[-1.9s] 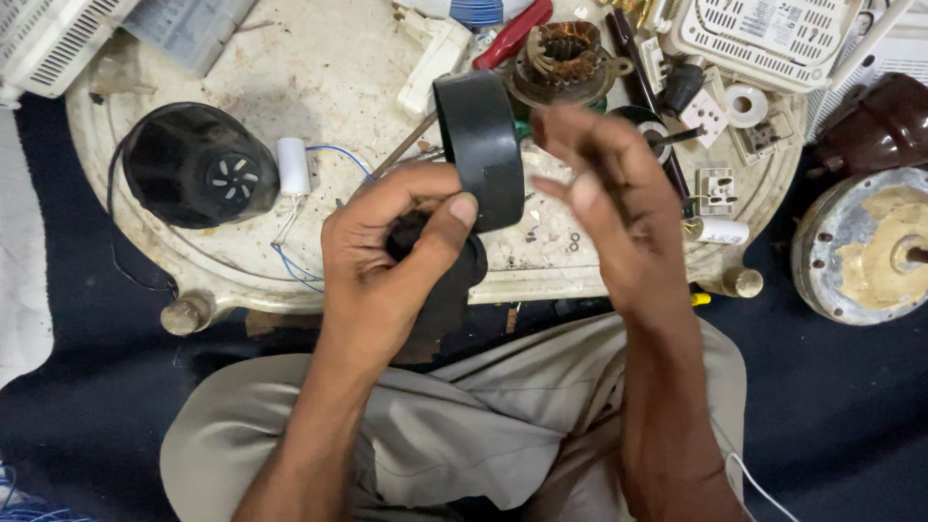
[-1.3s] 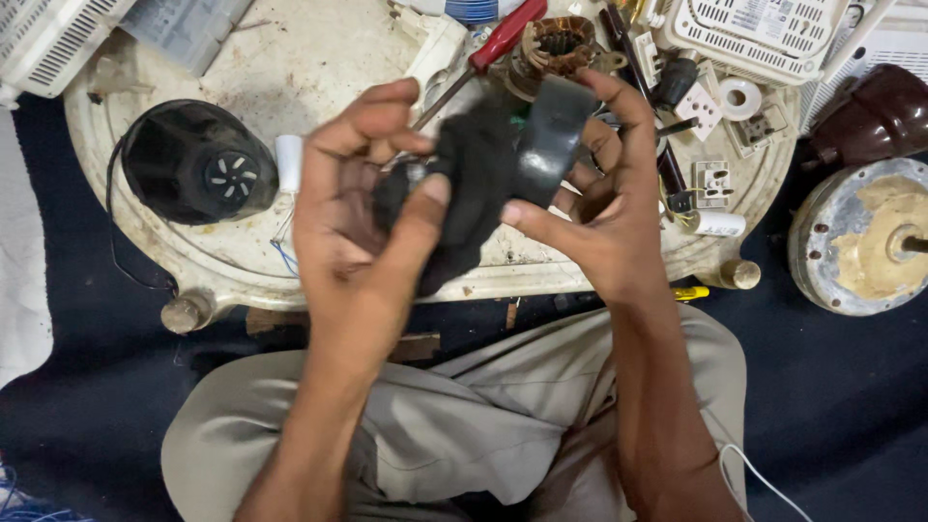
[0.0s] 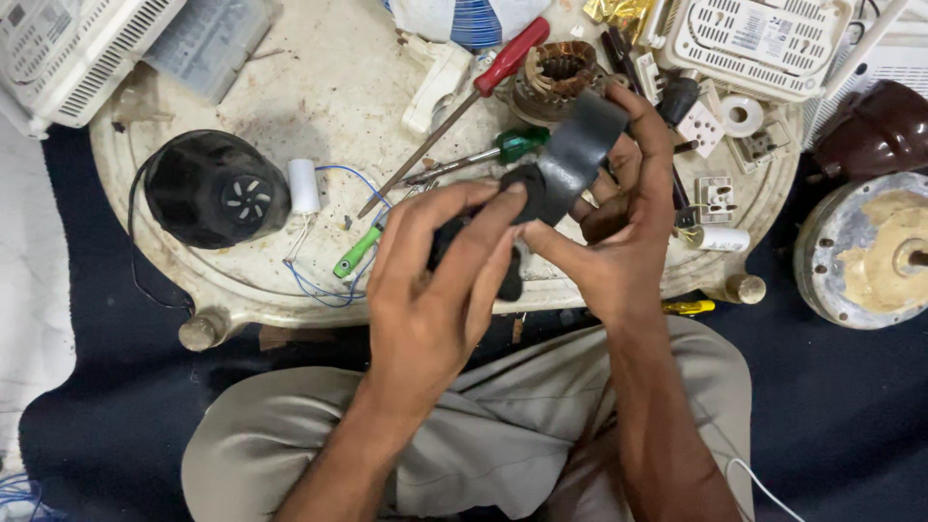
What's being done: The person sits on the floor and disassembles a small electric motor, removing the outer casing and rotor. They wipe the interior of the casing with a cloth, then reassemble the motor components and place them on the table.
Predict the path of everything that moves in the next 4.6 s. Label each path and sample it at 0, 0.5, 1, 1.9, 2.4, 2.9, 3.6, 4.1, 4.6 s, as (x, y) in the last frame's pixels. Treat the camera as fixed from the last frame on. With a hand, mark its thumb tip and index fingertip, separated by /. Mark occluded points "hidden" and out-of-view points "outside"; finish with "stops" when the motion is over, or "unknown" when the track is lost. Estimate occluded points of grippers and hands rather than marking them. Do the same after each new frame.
black round motor casing: (576, 154) (552, 169) (572, 162) (576, 148) (556, 158) (556, 184) (519, 206) (544, 175) (585, 182)
black cloth: (490, 232) (475, 246) (483, 261) (506, 238) (491, 242) (491, 244) (487, 255) (485, 241) (470, 215)
left hand: (514, 235)/(517, 186) (509, 251)/(533, 196) (530, 268)/(549, 219) (545, 254)/(572, 195) (538, 268)/(562, 216) (471, 191)/(496, 161) (506, 217)/(537, 164) (529, 268)/(541, 227) (558, 289)/(577, 265)
right hand: (518, 225)/(615, 107) (495, 243)/(585, 119) (510, 230)/(618, 104) (522, 210)/(623, 78) (515, 227)/(584, 93) (515, 268)/(584, 116) (499, 285)/(543, 145) (499, 268)/(587, 133) (508, 247)/(627, 127)

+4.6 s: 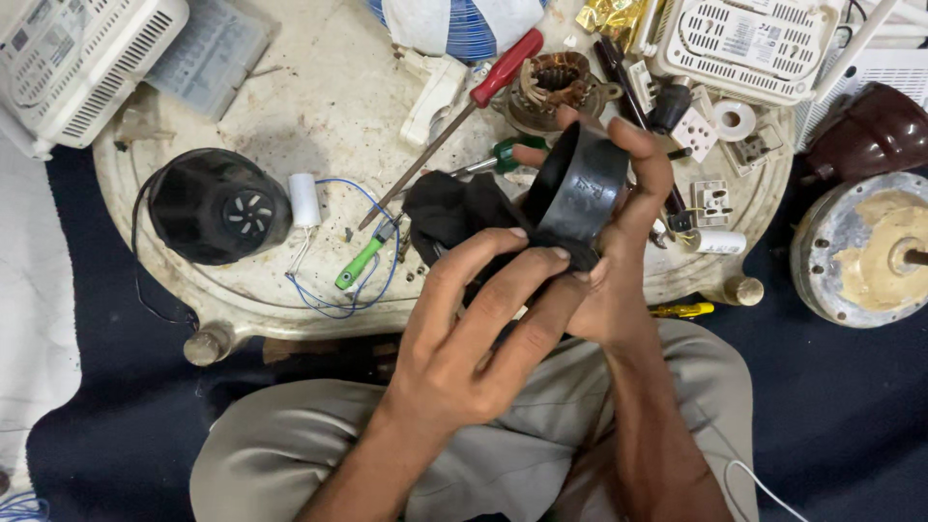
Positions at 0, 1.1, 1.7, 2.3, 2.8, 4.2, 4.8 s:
black round motor casing: (577, 188) (559, 199) (541, 204) (544, 184) (547, 186) (508, 190) (501, 202)
black cloth: (464, 225) (447, 247) (484, 276) (454, 245) (415, 260) (437, 248) (476, 302)
left hand: (553, 296)/(570, 272) (536, 284)/(551, 241) (477, 222)/(488, 204) (488, 232)/(495, 196) (508, 266)/(531, 225) (547, 270)/(561, 226) (472, 224)/(481, 181)
right hand: (503, 254)/(617, 134) (504, 267)/(573, 164) (507, 259)/(583, 139) (506, 239)/(599, 132) (498, 231)/(593, 138) (512, 225)/(546, 150) (472, 264)/(551, 171)

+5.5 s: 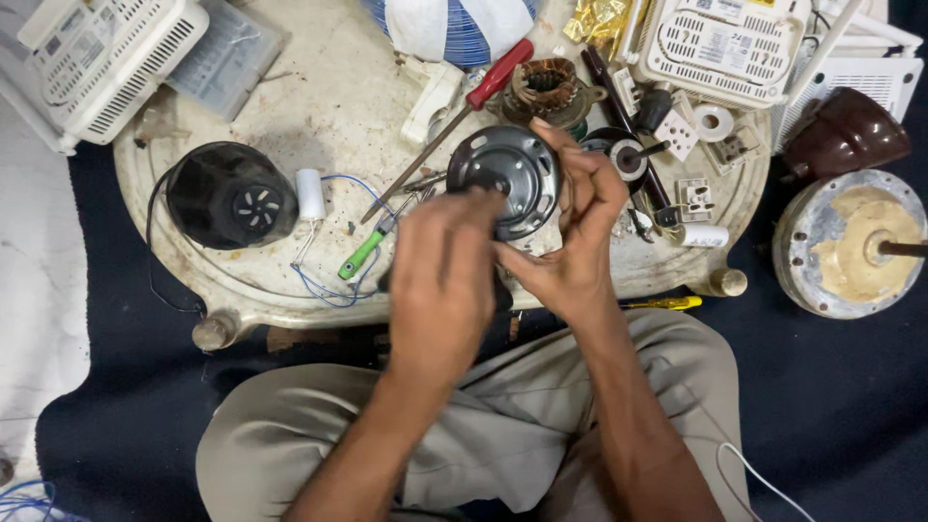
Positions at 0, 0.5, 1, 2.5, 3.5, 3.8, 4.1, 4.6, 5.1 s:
black round motor casing: (503, 183) (493, 204) (494, 220) (521, 208) (530, 204) (528, 210) (516, 206) (518, 206) (508, 194)
black cloth: (493, 290) (486, 320) (483, 333) (482, 270) (438, 252) (496, 276) (437, 247) (504, 264) (424, 248)
left hand: (482, 233)/(493, 194) (464, 199)/(471, 169) (484, 219)/(488, 174) (466, 220)/(474, 195) (527, 267)/(546, 233) (479, 226)/(480, 204) (520, 261)/(537, 226) (499, 238)/(509, 200) (521, 252)/(530, 218)
right hand: (479, 241)/(573, 157) (473, 258)/(538, 183) (474, 272)/(539, 183) (500, 276)/(568, 156) (596, 169)/(522, 183) (580, 172)/(514, 193) (575, 179)/(537, 178) (565, 187)/(562, 180) (561, 183)/(557, 175)

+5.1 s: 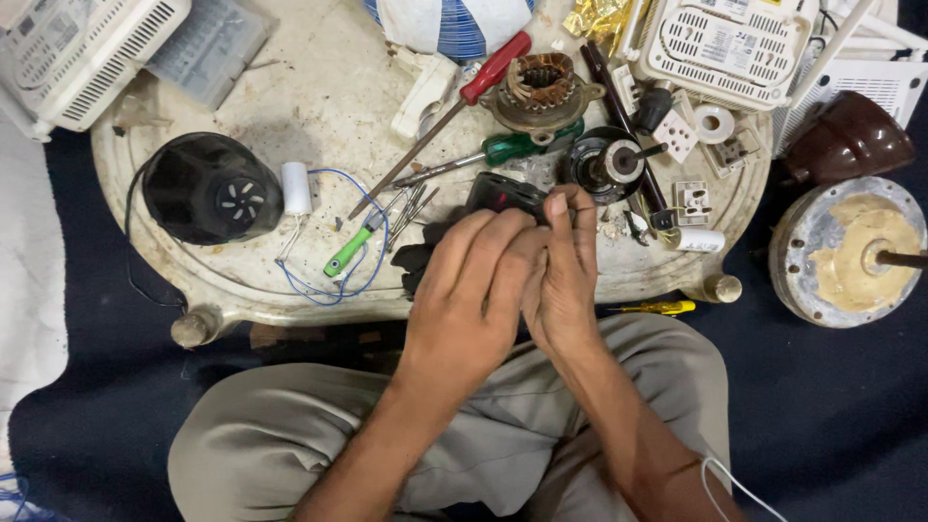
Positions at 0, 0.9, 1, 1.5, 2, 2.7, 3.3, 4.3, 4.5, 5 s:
black round motor casing: (508, 203) (542, 206) (538, 203) (520, 214) (522, 199) (542, 202) (540, 205) (553, 195) (554, 201) (532, 227)
black cloth: (420, 258) (476, 277) (471, 279) (461, 306) (451, 285) (486, 283) (454, 278) (503, 328) (507, 333) (525, 343)
left hand: (520, 264)/(530, 231) (463, 224)/(467, 197) (462, 218)/(467, 196) (473, 224)/(488, 199) (422, 211)/(427, 191) (526, 297)/(469, 193) (484, 238)/(463, 198) (503, 348)/(496, 344) (493, 327)/(491, 325) (497, 230)/(487, 202)
right hand: (561, 193)/(557, 185) (616, 180)/(510, 187) (614, 187)/(522, 183) (582, 179)/(510, 186) (593, 179)/(491, 191) (606, 178)/(528, 180) (599, 162)/(509, 172) (606, 166)/(541, 184) (598, 173)/(549, 185) (577, 188)/(515, 204)

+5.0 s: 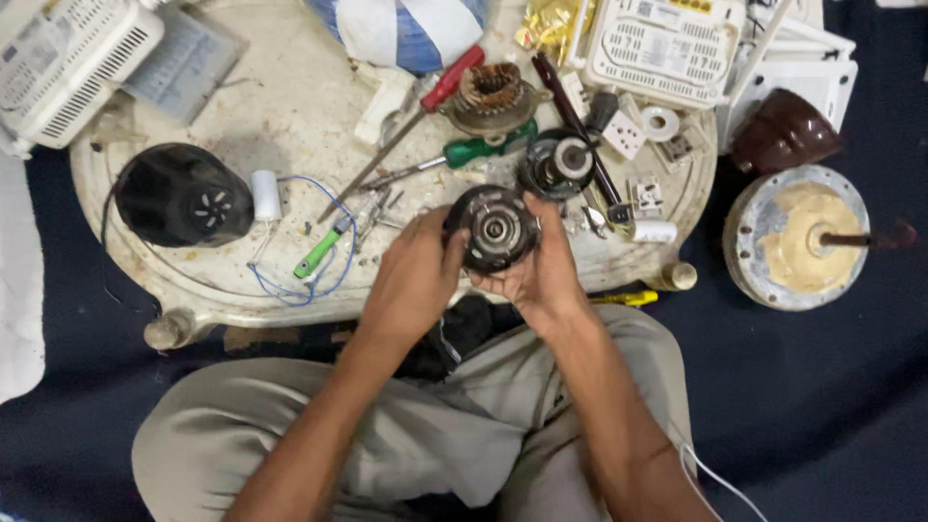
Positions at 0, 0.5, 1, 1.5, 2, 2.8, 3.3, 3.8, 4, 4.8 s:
black round motor casing: (492, 228) (526, 221) (539, 224) (561, 224) (535, 208) (477, 232) stops
metal rotor with shaft: (571, 160) (571, 160) (571, 160) (584, 161) (458, 178) (408, 211) (416, 243) (423, 244) (419, 237) (376, 243)
stator with copper windings: (490, 101) (490, 101) (490, 101) (490, 101) (490, 101) (490, 101) (490, 101) (490, 101) (501, 103) (433, 149)
left hand: (461, 232)/(452, 207) (475, 178)/(466, 151) (525, 178)/(529, 147) (589, 154)/(590, 135) (417, 162)/(427, 169) (371, 184)/(387, 173) (388, 206)/(402, 196) (400, 205)/(416, 196) (395, 196)/(412, 187) (362, 179)/(369, 183)
right hand: (533, 191)/(479, 209) (571, 192)/(506, 200) (588, 216)/(526, 202) (613, 218)/(549, 196) (591, 191)/(515, 188) (491, 199)/(495, 212) (528, 137)/(513, 153) (509, 149)/(513, 151) (520, 156)/(518, 154) (514, 197)/(510, 199)

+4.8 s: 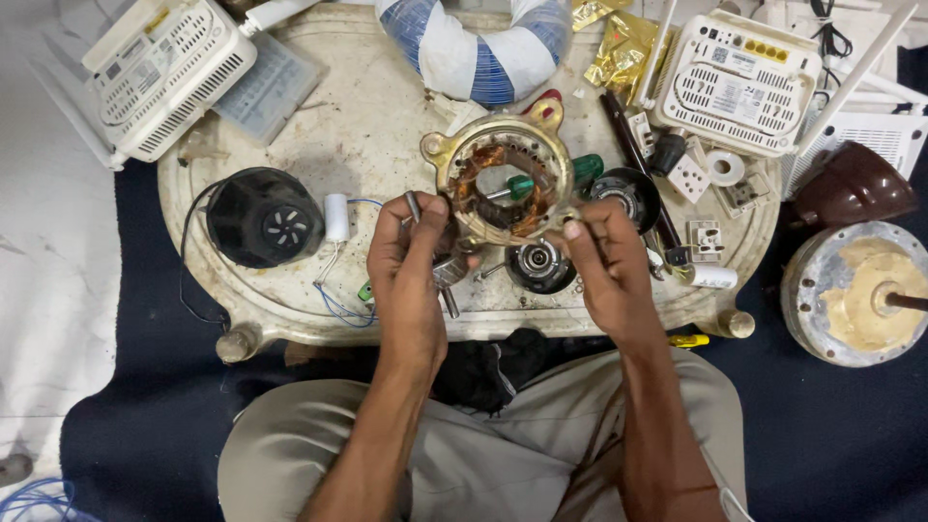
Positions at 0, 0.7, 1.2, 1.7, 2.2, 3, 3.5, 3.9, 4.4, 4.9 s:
metal rotor with shaft: (445, 267) (447, 228) (522, 230) (520, 221) (531, 220) (535, 223) (538, 215) (554, 216) (490, 184) (514, 223)
stator with copper windings: (503, 181) (515, 233) (524, 232) (529, 220) (543, 223) (559, 220) (566, 214) (566, 219) (556, 227) (533, 239)
left hand: (436, 206)/(441, 210) (414, 196)/(420, 188) (521, 234)/(517, 208) (515, 228)/(506, 212) (523, 238)/(514, 224) (521, 234)/(510, 223) (516, 230)/(510, 226) (518, 240)/(513, 228) (502, 224)/(468, 204) (513, 248)/(519, 192)
right hand: (574, 228)/(568, 230) (572, 200)/(537, 200) (585, 199)/(547, 194) (594, 206)/(549, 204) (612, 203)/(566, 197) (628, 219)/(585, 208) (627, 226)/(603, 208) (638, 206)/(598, 196) (623, 198)/(583, 190) (586, 202)/(553, 197)

